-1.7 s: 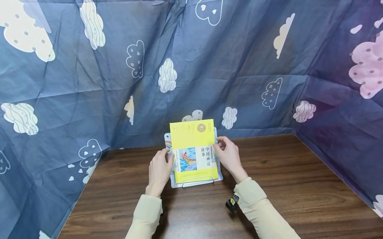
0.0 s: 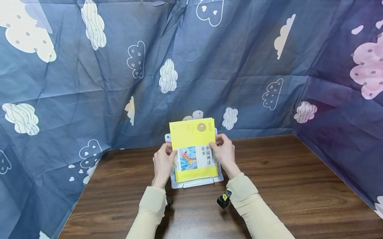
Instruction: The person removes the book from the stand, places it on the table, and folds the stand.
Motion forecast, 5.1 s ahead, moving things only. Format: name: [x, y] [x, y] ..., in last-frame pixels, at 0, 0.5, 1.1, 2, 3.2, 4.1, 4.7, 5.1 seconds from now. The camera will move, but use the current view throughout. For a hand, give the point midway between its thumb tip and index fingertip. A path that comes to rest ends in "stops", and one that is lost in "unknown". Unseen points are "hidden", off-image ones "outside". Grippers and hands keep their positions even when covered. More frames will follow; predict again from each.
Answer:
yellow book: [194, 150] [194, 144] [192, 134] [205, 122] [267, 124] [281, 148] [279, 166] [281, 174]
left hand: [180, 148] [180, 142] [177, 134] [188, 124] [250, 120] [264, 143] [259, 161] [260, 168]
right hand: [218, 141] [219, 135] [218, 127] [234, 115] [293, 116] [302, 134] [295, 149] [296, 157]

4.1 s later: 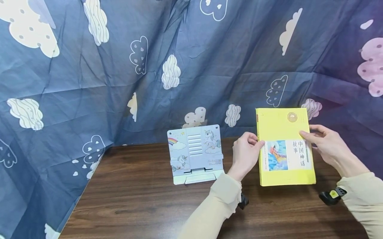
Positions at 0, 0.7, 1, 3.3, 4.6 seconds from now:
yellow book: [285, 146] [282, 164] [284, 172] [287, 184] [287, 184]
left hand: [267, 141] [262, 159] [263, 166] [262, 175] [219, 158]
right hand: [306, 131] [299, 147] [299, 155] unknown

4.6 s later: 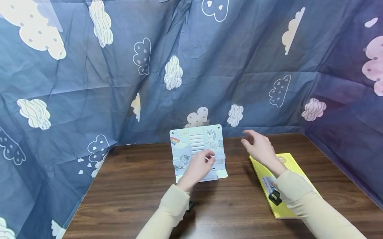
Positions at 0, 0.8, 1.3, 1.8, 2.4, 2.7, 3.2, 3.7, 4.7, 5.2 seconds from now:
light blue folding book stand: [197, 151] [198, 154] [198, 154] [198, 154] [197, 155] [197, 155] [197, 156] [198, 158] [205, 162] [207, 163]
left hand: [221, 157] [182, 138] [179, 134] [179, 135] [178, 139] [178, 142] [181, 148] [188, 156] [207, 168] [213, 169]
right hand: [249, 136] [227, 128] [222, 128] [221, 127] [218, 126] [215, 124] [209, 122] [202, 124] [198, 128] [197, 130]

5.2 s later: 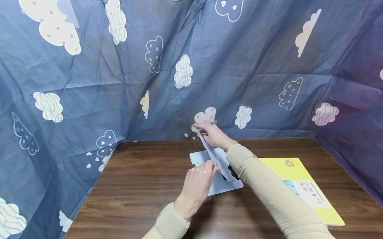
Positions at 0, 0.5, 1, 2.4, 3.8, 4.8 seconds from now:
light blue folding book stand: [214, 163] [216, 164] [216, 166] [212, 164] [212, 165] [222, 163]
left hand: [221, 169] [221, 170] [208, 174] stops
right hand: [205, 130] [210, 131] [218, 144] [219, 163] [220, 157] [243, 148]

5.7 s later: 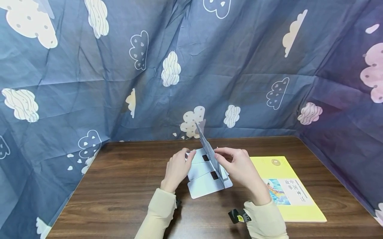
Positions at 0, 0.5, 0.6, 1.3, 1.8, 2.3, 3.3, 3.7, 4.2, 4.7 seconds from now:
light blue folding book stand: [209, 165] [202, 166] [200, 166] [198, 161] [202, 163] [201, 165] [199, 170] [198, 172] stops
left hand: [199, 153] [197, 143] [197, 143] [190, 150] [185, 155] [183, 159] [177, 171] [177, 174] [177, 173] [179, 170]
right hand: [220, 153] [209, 160] [206, 162] [200, 168] [221, 158] [234, 158] [233, 165] [232, 168] [232, 171] [232, 167]

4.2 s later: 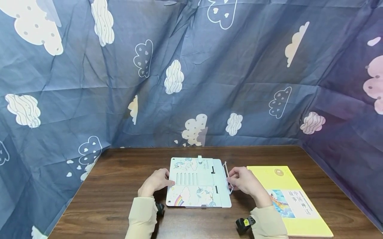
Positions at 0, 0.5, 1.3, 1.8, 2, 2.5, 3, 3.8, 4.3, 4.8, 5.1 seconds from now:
right hand: [234, 180] [234, 175] [235, 175] [234, 175] [232, 176] [230, 178] [227, 178] [223, 181] [220, 177] [203, 163] [202, 163]

